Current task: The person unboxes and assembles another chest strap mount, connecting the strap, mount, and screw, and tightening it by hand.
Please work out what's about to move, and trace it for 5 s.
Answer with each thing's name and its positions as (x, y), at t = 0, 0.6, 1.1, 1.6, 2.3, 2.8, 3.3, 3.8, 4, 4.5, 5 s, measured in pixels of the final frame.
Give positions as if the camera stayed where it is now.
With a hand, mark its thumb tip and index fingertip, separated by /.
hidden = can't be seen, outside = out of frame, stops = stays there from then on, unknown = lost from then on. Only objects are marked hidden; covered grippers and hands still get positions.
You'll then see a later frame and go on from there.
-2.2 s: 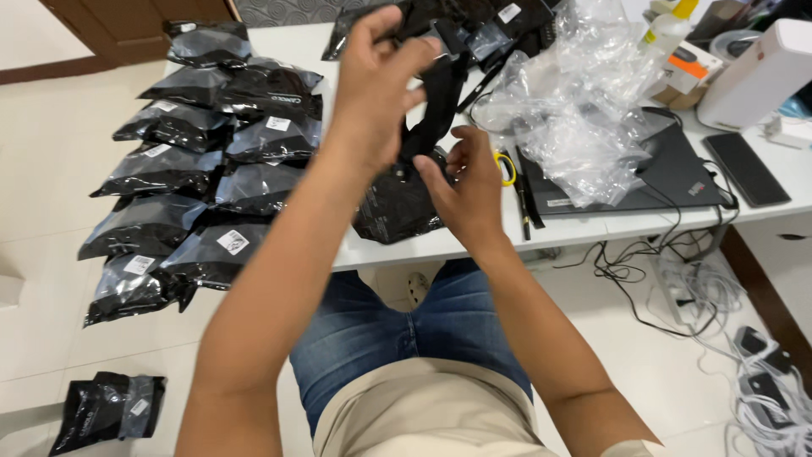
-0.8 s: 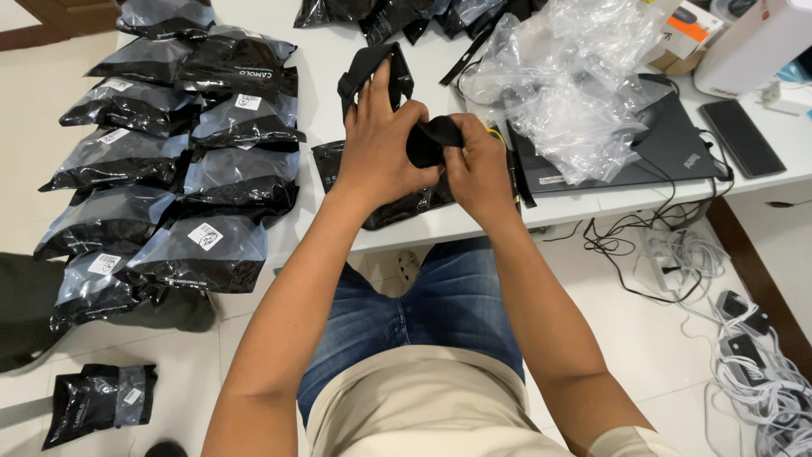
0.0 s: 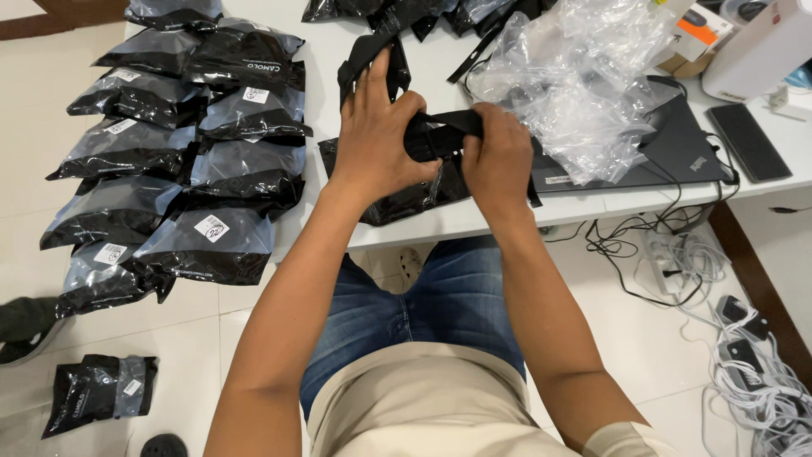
black elastic strap with camera mount: (425, 129) (436, 82) (433, 57) (451, 94) (398, 70) (411, 80) (411, 77) (407, 80) (409, 89) (400, 102) (399, 113)
left hand: (434, 169)/(416, 118) (368, 13)/outside outside (443, 17)/outside outside outside outside/(400, 15) (403, 13)/(407, 26) (403, 5)/(396, 13) (410, 14)/(413, 24) outside/(390, 9)
right hand: (478, 139)/(473, 113) (439, 153)/(450, 129) (448, 65)/outside (469, 48)/(482, 7) (442, 133)/(467, 105) (430, 140)/(423, 116) (416, 137)/(417, 119) (419, 125)/(431, 114) (414, 141)/(419, 112) (430, 136)/(433, 93) (425, 86)/(429, 47)

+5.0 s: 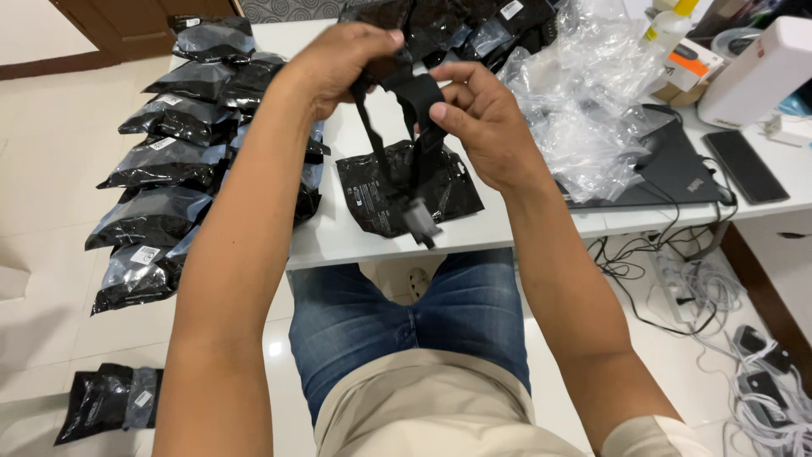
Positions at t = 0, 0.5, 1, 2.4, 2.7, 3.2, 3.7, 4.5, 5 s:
black elastic strap with camera mount: (409, 133) (438, 158) (416, 148) (423, 160) (430, 170) (426, 156) (417, 132) (438, 104) (418, 154)
left hand: (402, 35)/(402, 47) (455, 106)/(469, 62) (411, 103)/(447, 55) (419, 167)/(423, 129) (422, 176)/(430, 141) (399, 184)/(404, 100) (428, 105)/(449, 63) (342, 207)/(344, 150) (414, 123)/(409, 125)
right hand: (431, 109)/(435, 78) (437, 106)/(438, 76) (428, 164)/(434, 133) (423, 142)/(432, 134) (442, 144)/(474, 156) (451, 182)/(447, 105) (430, 146)/(446, 102) (443, 110)/(437, 80) (417, 137)/(415, 87)

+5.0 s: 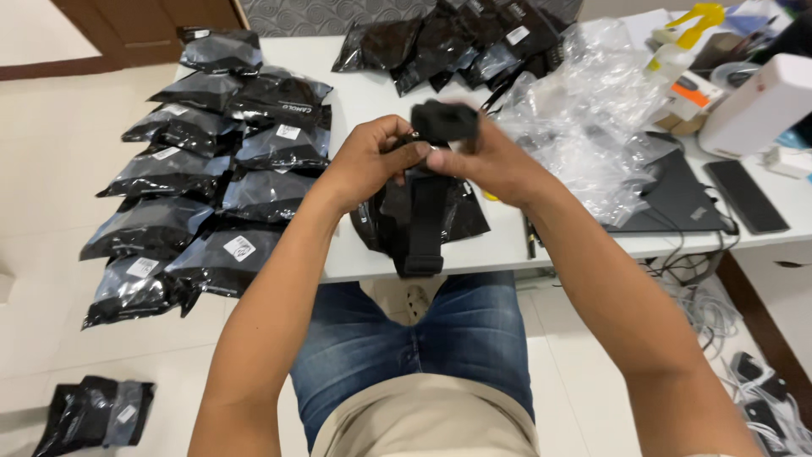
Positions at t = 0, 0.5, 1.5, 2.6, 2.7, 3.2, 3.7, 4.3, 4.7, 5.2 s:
black elastic strap with camera mount: (429, 178) (419, 185) (386, 220) (397, 221) (397, 221) (397, 215) (393, 221) (403, 219) (404, 227) (400, 222)
left hand: (425, 147)/(420, 148) (404, 178)/(390, 178) (405, 270)/(393, 275) (408, 255)/(379, 222) (408, 254)/(380, 223) (369, 216)/(344, 204) (381, 234)/(349, 211) (396, 228)/(389, 202) (386, 239)/(400, 217) (382, 244)/(397, 218)
right hand: (429, 162)/(428, 112) (418, 174)/(425, 174) (390, 208)/(403, 199) (437, 208)/(443, 200) (434, 209)/(437, 190) (430, 206)/(435, 187) (407, 225)/(400, 215) (411, 237)/(402, 226) (433, 237)/(401, 224) (415, 215)/(407, 213)

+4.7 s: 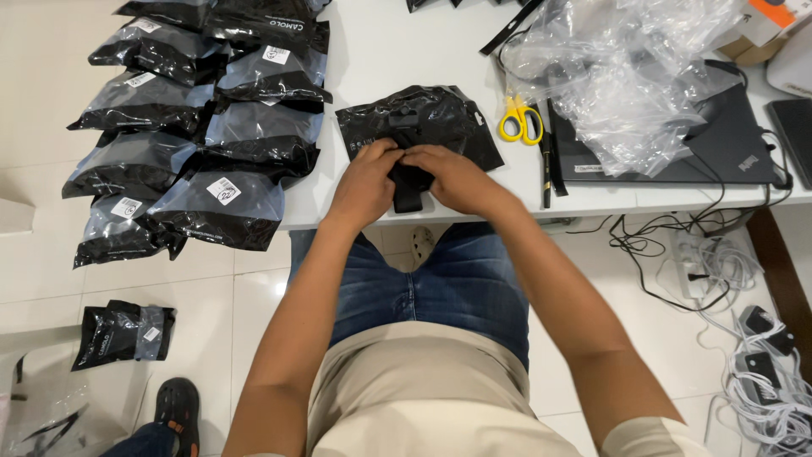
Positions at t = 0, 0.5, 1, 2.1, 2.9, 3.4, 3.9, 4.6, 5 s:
black elastic strap with camera mount: (406, 165) (402, 159) (404, 132) (420, 118) (526, 186) (537, 269) (504, 268) (472, 215) (465, 161)
black CAMOLO zip pouch: (421, 128) (421, 128) (421, 128) (421, 128) (421, 128) (439, 121) (441, 125) (429, 112) (398, 127)
left hand: (386, 178)/(403, 153) (381, 183)/(399, 154) (405, 157)/(376, 127) (423, 125)/(396, 118) (417, 184)/(401, 169) (449, 188)/(420, 181) (407, 154)/(410, 151) (401, 163)/(407, 175) (414, 178)/(433, 134)
right hand: (438, 177)/(404, 162) (420, 151)/(411, 148) (413, 136)/(408, 78) (406, 175)/(412, 74) (518, 182)/(547, 154) (524, 279)/(560, 238) (486, 282)/(519, 216) (446, 230)/(487, 153) (485, 129)/(458, 129)

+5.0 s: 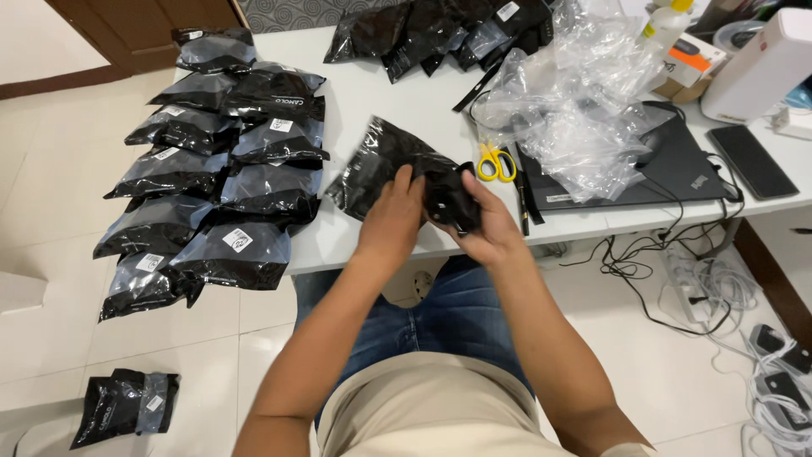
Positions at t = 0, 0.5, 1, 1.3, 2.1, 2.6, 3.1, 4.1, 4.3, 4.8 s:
black elastic strap with camera mount: (450, 199) (467, 199) (437, 244) (434, 262) (450, 334) (459, 215) (477, 217) (445, 222) (459, 198) (441, 188)
black CAMOLO zip pouch: (387, 168) (403, 152) (404, 149) (387, 149) (403, 172) (415, 172) (430, 173) (421, 164) (424, 153) (413, 149)
left hand: (407, 217)/(420, 179) (411, 215)/(420, 164) (433, 198)/(419, 173) (423, 204)/(409, 177) (424, 230)/(406, 196) (415, 231)/(410, 199) (440, 231)/(435, 178) (421, 221)/(445, 175) (430, 221)/(449, 177) (470, 212)/(486, 189)
right hand: (464, 171)/(441, 173) (473, 191)/(503, 170) (477, 188)/(468, 182) (452, 212)/(434, 225) (459, 349)/(455, 312) (473, 239)/(477, 223) (483, 232)/(486, 225) (449, 230)/(453, 229) (467, 188)/(472, 190) (460, 181)/(451, 176)

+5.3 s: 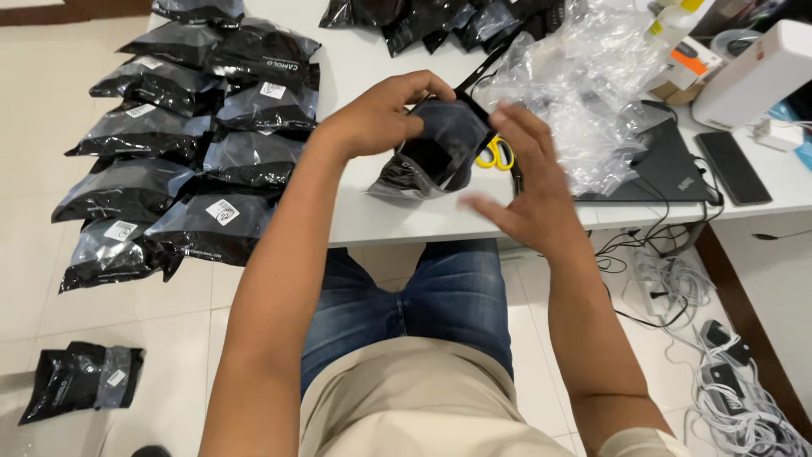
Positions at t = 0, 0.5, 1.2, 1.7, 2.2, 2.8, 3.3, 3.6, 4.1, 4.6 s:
black CAMOLO zip pouch: (431, 150) (415, 153) (417, 173) (429, 196) (424, 183) (418, 171) (417, 160) (422, 160) (422, 191) (421, 196)
left hand: (410, 126)/(451, 107) (398, 154)/(388, 114) (377, 116)/(380, 124) (431, 159)/(434, 156) (427, 157)/(426, 154) (410, 143)/(404, 148) (413, 144)/(403, 153) (413, 140)/(396, 157) (417, 161)/(399, 177) (377, 154)/(378, 171)
right hand: (460, 199)/(494, 118) (441, 127)/(448, 123) (459, 134)/(464, 140) (451, 177)/(455, 165) (435, 168)/(432, 163) (433, 151)/(441, 155) (421, 138)/(426, 142) (422, 139)/(432, 146) (423, 161)/(417, 157) (466, 152)/(467, 157)

